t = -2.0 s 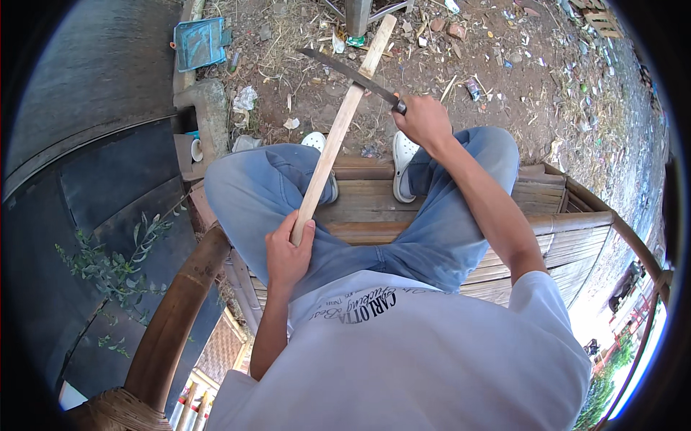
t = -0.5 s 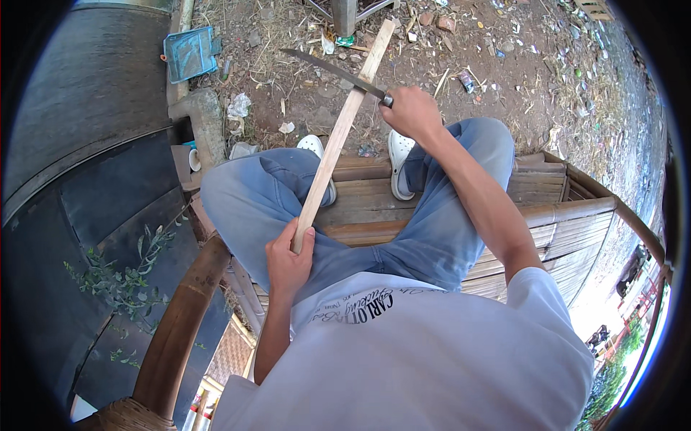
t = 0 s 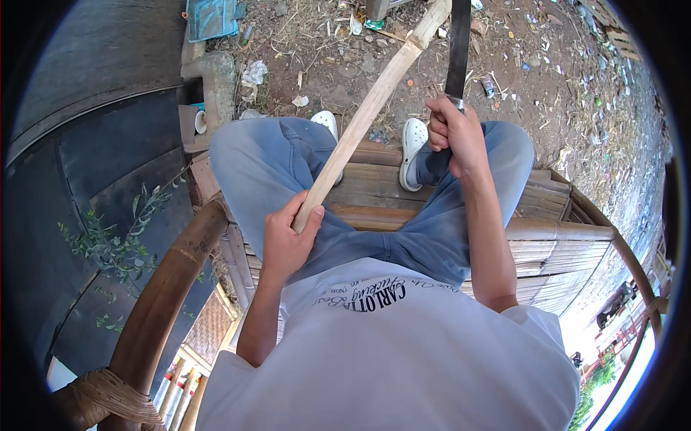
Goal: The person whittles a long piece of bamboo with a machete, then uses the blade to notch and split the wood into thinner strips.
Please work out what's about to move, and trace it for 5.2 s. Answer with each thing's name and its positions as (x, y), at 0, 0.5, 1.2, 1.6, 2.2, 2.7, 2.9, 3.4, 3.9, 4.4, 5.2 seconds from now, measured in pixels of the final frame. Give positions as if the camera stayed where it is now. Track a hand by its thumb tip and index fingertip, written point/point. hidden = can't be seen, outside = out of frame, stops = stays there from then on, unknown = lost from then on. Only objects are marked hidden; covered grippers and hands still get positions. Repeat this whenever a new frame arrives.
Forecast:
long bamboo strip: (356, 129) (351, 141) (351, 145) (358, 134) (359, 142) (363, 163) (357, 168) (336, 178) (352, 170) (362, 152) (362, 134)
black-handled machete: (457, 70) (315, 169) (350, 105) (337, 133) (372, 87) (450, 100) (420, 126) (435, 95) (478, 80) (310, 165) (374, 91)
left hand: (320, 208)/(318, 196) (322, 203)/(317, 191) (323, 205)/(319, 193) (322, 203)/(319, 194) (325, 204)/(321, 194) (337, 208)/(333, 198) (335, 211)/(330, 196) (284, 276)/(265, 267) (298, 248)/(283, 244) (338, 200)/(321, 196) (327, 206)/(313, 198)
right hand: (425, 99)/(440, 119) (375, 192)/(382, 181) (387, 160)/(397, 155) (383, 166)/(393, 163) (390, 145)/(402, 143) (414, 131)/(408, 135) (388, 148)/(385, 144) (394, 117)/(399, 111) (457, 85)/(445, 85) (365, 197)/(373, 187) (410, 143)/(420, 140)

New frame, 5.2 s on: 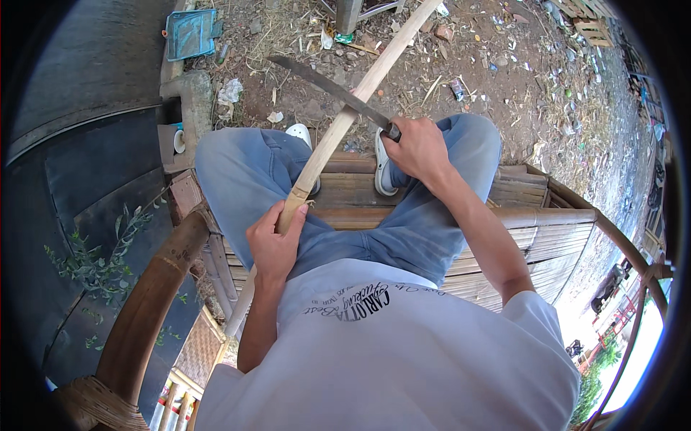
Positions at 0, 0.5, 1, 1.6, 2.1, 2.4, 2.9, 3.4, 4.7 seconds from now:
long bamboo strip: (333, 136) (326, 134) (337, 130) (339, 142) (357, 125) (371, 115) (371, 113) (368, 102) (344, 86)
black-handled machete: (342, 95) (331, 91) (337, 84) (398, 91) (444, 63) (461, 54) (424, 68) (317, 129) (320, 106)
left hand: (303, 207)/(289, 202) (299, 211)/(286, 209) (298, 215)/(284, 212) (320, 187)/(305, 183) (265, 252)/(247, 232) (277, 235)/(262, 231) (290, 221)/(276, 220) (289, 220)/(275, 218) (280, 221)/(270, 217)
right hand: (379, 141)/(388, 138) (377, 132)/(386, 129) (389, 114)/(398, 110) (367, 110)/(370, 117) (408, 69)/(421, 74) (431, 52)/(438, 62) (407, 114)/(410, 129) (366, 174)/(375, 164) (374, 139)/(381, 131)

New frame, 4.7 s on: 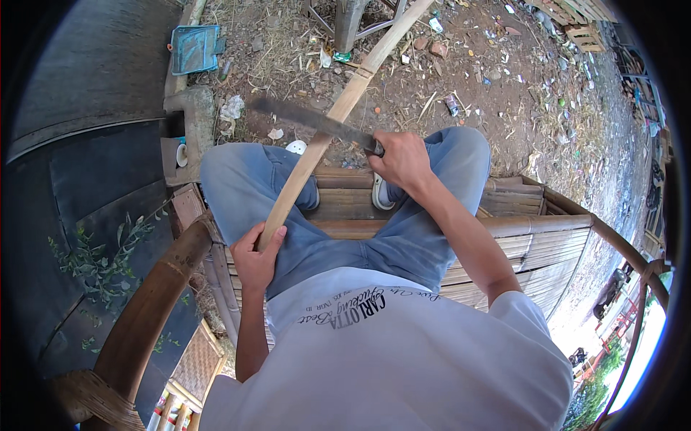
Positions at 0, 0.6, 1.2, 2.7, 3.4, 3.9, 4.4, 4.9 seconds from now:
long bamboo strip: (343, 105) (357, 112) (354, 123) (361, 128) (367, 113) (362, 113) (353, 115) (357, 126)
black-handled machete: (321, 123) (326, 118) (346, 103) (363, 102) (342, 110) (318, 132) (318, 137) (363, 90)
left hand: (281, 231)/(271, 228) (284, 233)/(271, 229) (286, 234)/(270, 228) (295, 229)/(278, 225) stops
right hand: (371, 154)/(378, 147) (371, 161)/(381, 156) (375, 149)/(386, 148) (379, 117)/(392, 137) (356, 136)/(368, 149) (348, 149)/(361, 158) (345, 150)/(359, 161) (363, 127)/(374, 144)

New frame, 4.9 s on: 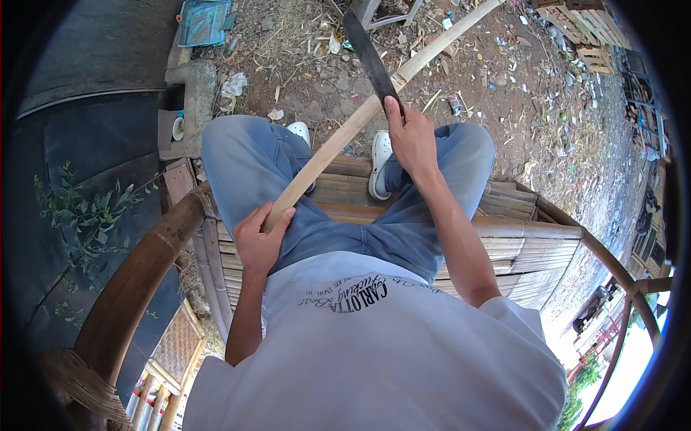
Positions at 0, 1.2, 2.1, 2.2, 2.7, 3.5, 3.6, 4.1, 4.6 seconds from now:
long bamboo strip: (368, 110) (382, 109) (383, 104) (381, 106) (362, 117) (356, 97) (357, 96) (343, 98) (354, 100)
black-handled machete: (379, 75) (333, 123) (353, 104) (342, 112) (372, 83) (408, 78) (438, 65) (425, 73) (394, 84)
left hand: (291, 210)/(275, 204) (295, 211)/(279, 204) (295, 209)/(279, 204) (295, 209)/(280, 204) (293, 208)/(279, 204) (280, 213)/(266, 207) (282, 211)/(268, 206) (267, 225)/(257, 221) (272, 227)/(269, 221)
right hand: (376, 112)/(383, 130) (368, 130)/(382, 149) (357, 137)/(370, 158) (360, 132)/(373, 154) (381, 113)/(383, 132) (415, 105)/(415, 130) (438, 87)/(432, 116) (418, 78)/(401, 80) (400, 132)/(397, 107)

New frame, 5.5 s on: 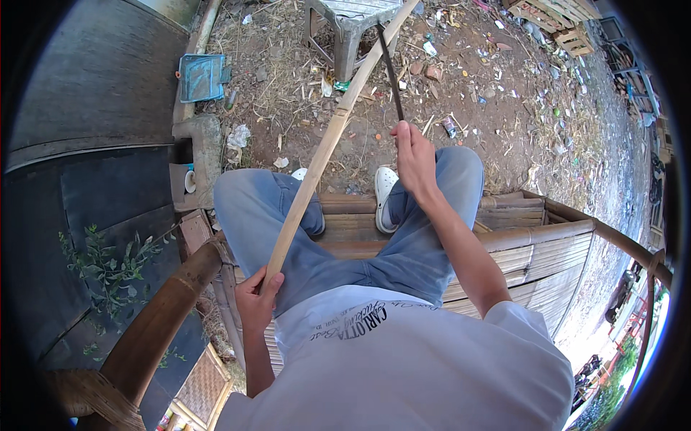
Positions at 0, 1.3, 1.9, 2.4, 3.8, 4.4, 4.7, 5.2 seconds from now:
long bamboo strip: (333, 133) (329, 197) (334, 189) (327, 207) (318, 219) (335, 192) (337, 186) (353, 189)
black-handled machete: (394, 88) (386, 150) (407, 150) (399, 149) (315, 192) (340, 150) (357, 119) (439, 100)
left hand: (280, 274)/(276, 266) (285, 255)/(266, 237) (308, 244)/(300, 233) (304, 251)/(298, 239) (313, 243)/(307, 231) (312, 246)/(303, 232) (308, 250)/(302, 236) (299, 274)/(291, 258)
right hand: (396, 126)/(398, 137) (352, 168)/(360, 172) (387, 156)/(388, 149) (376, 151)/(381, 142) (344, 214)/(370, 217) (361, 172)/(388, 183) (376, 141)/(402, 158) (437, 101)/(411, 127)

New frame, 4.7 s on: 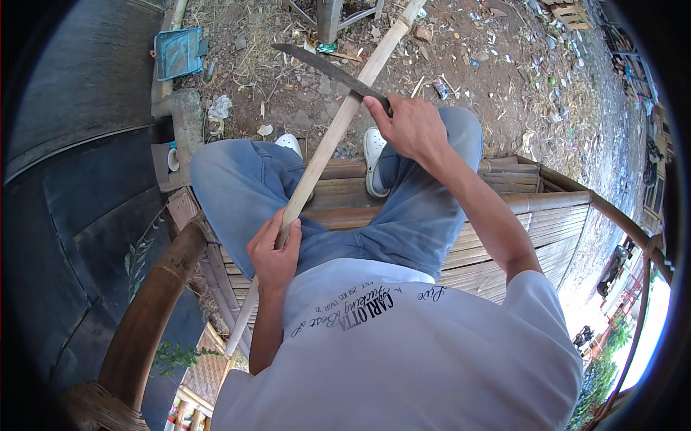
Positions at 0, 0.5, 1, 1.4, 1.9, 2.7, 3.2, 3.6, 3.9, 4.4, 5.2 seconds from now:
long bamboo strip: (324, 151) (341, 153) (313, 179) (276, 206) (286, 206) (260, 208) (262, 206) (283, 180) (309, 151) (264, 205) (262, 205)
black-handled machete: (343, 78) (435, 58) (392, 94) (386, 160) (379, 153) (374, 151) stops
left hand: (296, 222)/(288, 207) (288, 248)/(277, 232) (262, 262)/(254, 244) (258, 253)/(246, 236) (274, 244)/(266, 225) (352, 278)/(351, 270) (359, 276)/(356, 269) (360, 276)/(355, 270) (331, 220)/(326, 215) (361, 273)/(357, 266) (358, 276)/(354, 272)
right hand: (366, 100)/(395, 119) (433, 59)/(404, 86) (354, 101)/(362, 105) (376, 103)/(374, 114) (380, 100)/(388, 110) stops

